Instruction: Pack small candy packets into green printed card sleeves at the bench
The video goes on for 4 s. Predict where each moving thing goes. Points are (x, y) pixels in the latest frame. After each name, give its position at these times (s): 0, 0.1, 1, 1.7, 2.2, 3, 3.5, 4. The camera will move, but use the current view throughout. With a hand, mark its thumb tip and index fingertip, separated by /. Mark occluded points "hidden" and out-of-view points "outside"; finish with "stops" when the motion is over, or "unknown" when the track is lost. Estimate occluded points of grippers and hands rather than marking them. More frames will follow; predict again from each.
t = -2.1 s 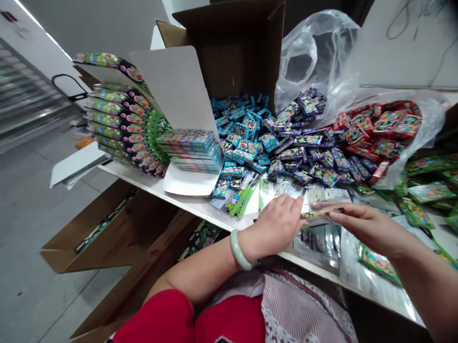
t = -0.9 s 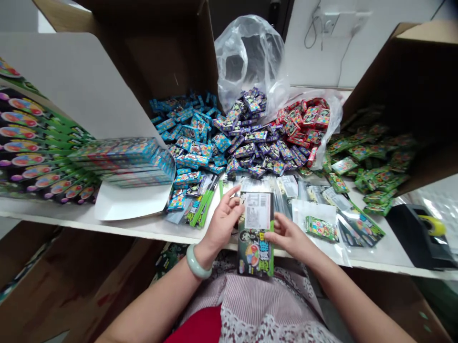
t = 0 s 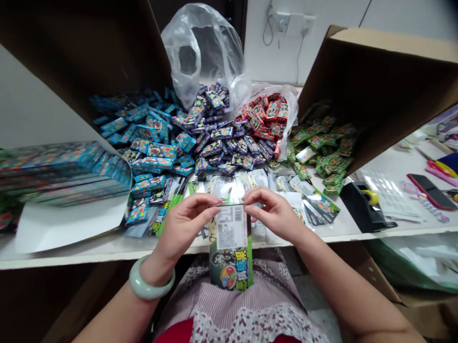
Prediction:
green printed card sleeve in clear wrap: (230, 246) (231, 249) (228, 251) (235, 242) (231, 249) (231, 240) (210, 199) (210, 207)
left hand: (219, 208)/(218, 203) (221, 208)/(219, 206) (219, 218)/(220, 216) (223, 209)/(224, 207) (226, 211)/(225, 213) (226, 206)/(225, 200) (189, 189)/(182, 188) (193, 203)/(186, 193)
right hand: (244, 208)/(245, 205) (243, 210)/(245, 208) (257, 207)/(252, 203) (292, 192)/(293, 194) (232, 206)/(238, 210) (233, 205)/(231, 206) (299, 169)/(305, 167) (301, 173)/(299, 171)

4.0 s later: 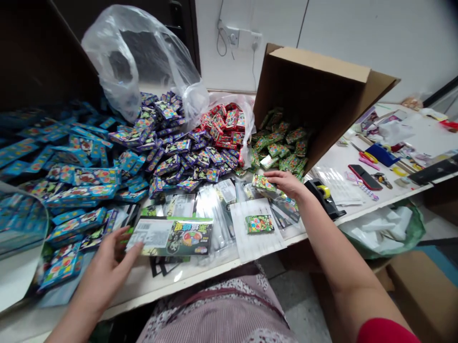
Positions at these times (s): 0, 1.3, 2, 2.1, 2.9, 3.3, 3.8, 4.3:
green printed card sleeve in clear wrap: (170, 237) (166, 242) (172, 250) (170, 252) (170, 242) (171, 246) (177, 242) (165, 237)
green candy packet: (266, 184) (212, 230) (211, 234) (212, 234) (209, 222) (208, 229) (199, 222) hidden
left hand: (146, 239)/(135, 227) (170, 261)/(169, 217) (175, 272)/(176, 224) (174, 275)/(176, 225) (177, 269)/(168, 220) (181, 271)/(174, 221) (181, 260)/(172, 216) (168, 254)/(156, 214)
right hand: (266, 180)/(264, 178) (224, 240)/(201, 224) (224, 242)/(198, 227) (224, 242)/(198, 226) (218, 236)/(201, 214) (217, 249)/(199, 226) (201, 221)/(192, 208) (221, 146)/(221, 141)

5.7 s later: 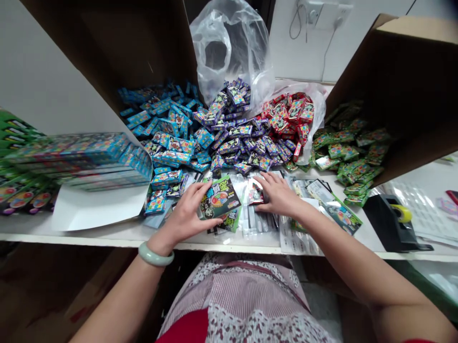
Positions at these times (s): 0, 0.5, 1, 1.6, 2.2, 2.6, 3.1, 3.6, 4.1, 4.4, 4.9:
green printed card sleeve in clear wrap: (216, 200) (226, 208) (226, 207) (226, 208) (218, 201) (219, 207) (227, 216) (209, 215) (167, 243) (159, 222) (196, 216)
red candy packet: (256, 193) (259, 205) (248, 196) hidden hidden hidden hidden hidden hidden hidden hidden
purple candy packet: hidden hidden hidden (265, 163) (265, 190) (266, 187) (254, 210) hidden hidden hidden hidden
blue candy packet: hidden hidden hidden hidden hidden hidden hidden (148, 186) (158, 183) (209, 181) (238, 195)
left hand: (219, 218)/(213, 182) (226, 229)/(226, 188) (229, 228)/(225, 189) (227, 227)/(224, 189) (221, 221)/(215, 185) (222, 225)/(218, 188) (228, 237)/(227, 196) (215, 246)/(205, 195) (177, 279)/(159, 215) (170, 247)/(151, 202) (196, 235)/(191, 197)
right hand: (257, 206)/(254, 179) (268, 220)/(249, 191) (254, 208)/(248, 180) (261, 167)/(262, 160) (266, 177)/(258, 172) (266, 195)/(268, 175) (259, 226)/(242, 198) (238, 192)/(231, 183) (171, 186)/(169, 182) (219, 185)/(219, 182) (239, 206)/(238, 182)

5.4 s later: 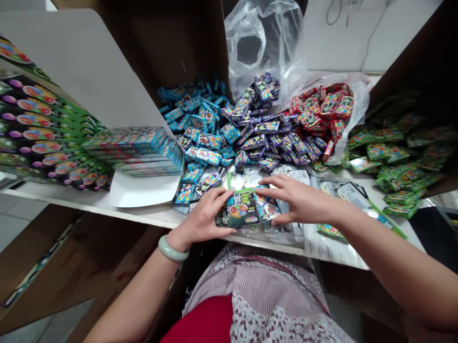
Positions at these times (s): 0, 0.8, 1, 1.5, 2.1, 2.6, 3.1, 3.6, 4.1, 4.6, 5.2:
green printed card sleeve in clear wrap: (235, 210) (253, 217) (262, 231) (258, 242) (252, 245) (253, 238) (257, 233) (261, 233) (259, 238) (255, 236) (153, 147)
blue candy packet: (266, 205) (258, 181) (263, 195) (259, 210) (249, 215) (255, 208) hidden hidden hidden hidden hidden
left hand: (234, 229)/(236, 189) (248, 208)/(239, 182) (256, 221)/(245, 189) (246, 204)/(245, 195) (249, 207)/(246, 210) (244, 215)/(245, 212) (245, 204)/(247, 203) (250, 204)/(250, 202) (255, 207)/(256, 207) (258, 206)/(253, 204) (143, 172)/(145, 153)
right hand: (273, 221)/(254, 194) (273, 199)/(281, 176) (279, 208)/(286, 191) (276, 209)/(274, 199) (263, 210)/(267, 214) (267, 217)/(262, 214) (322, 189)/(318, 187) (332, 195)/(334, 199) (263, 205)/(269, 207) (256, 201)/(264, 202) (260, 191)/(256, 193)

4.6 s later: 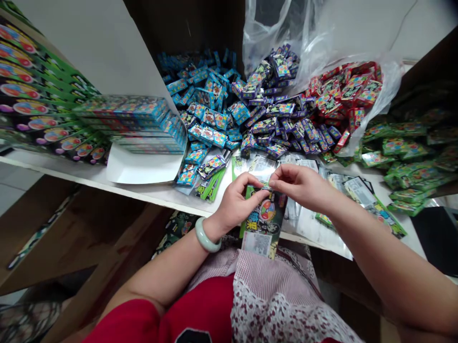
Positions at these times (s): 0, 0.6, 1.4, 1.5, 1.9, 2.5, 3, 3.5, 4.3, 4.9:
green printed card sleeve in clear wrap: (263, 221) (157, 110) (117, 96) stops
green printed card sleeve in clear wrap: hidden (244, 193) (249, 189) (248, 191) (254, 172) (252, 177) (265, 174) (253, 197) (271, 221) (271, 225)
left hand: (267, 191)/(262, 188) (144, 140)/(146, 117) (253, 192)/(247, 176) (253, 193)/(246, 179) (244, 165)/(248, 162) (245, 174)/(249, 166) (258, 187)/(257, 185) (254, 177)/(254, 171) (264, 189)/(263, 166) (270, 189)/(272, 177)
right hand: (266, 186)/(273, 187) (272, 175)/(265, 177) (256, 178)/(261, 158) (253, 179)/(258, 157) (269, 155)/(267, 157) (285, 162)/(283, 150) (277, 177)/(279, 177) (262, 213)/(268, 208) (293, 204)/(306, 178) (302, 194)/(301, 187)

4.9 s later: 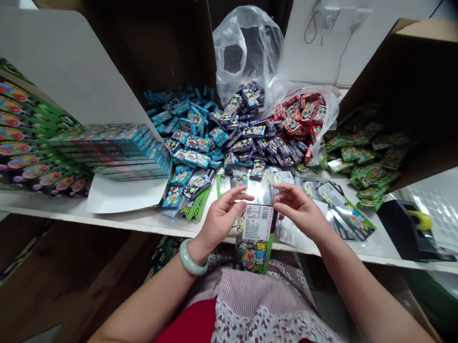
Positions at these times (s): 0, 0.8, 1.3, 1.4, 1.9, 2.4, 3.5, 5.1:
left hand: (246, 202)/(248, 192) (248, 213)/(250, 212) (245, 207)/(247, 204) (246, 206)/(248, 203) (249, 202)/(245, 199) (251, 203)/(248, 199) (256, 205)/(251, 204) unknown
right hand: (275, 204)/(274, 198) (269, 216)/(270, 214) (267, 210)/(265, 210) (267, 209)/(266, 208) (299, 193)/(298, 192) (304, 194)/(303, 197) (256, 199)/(263, 204) (352, 178)/(370, 174)

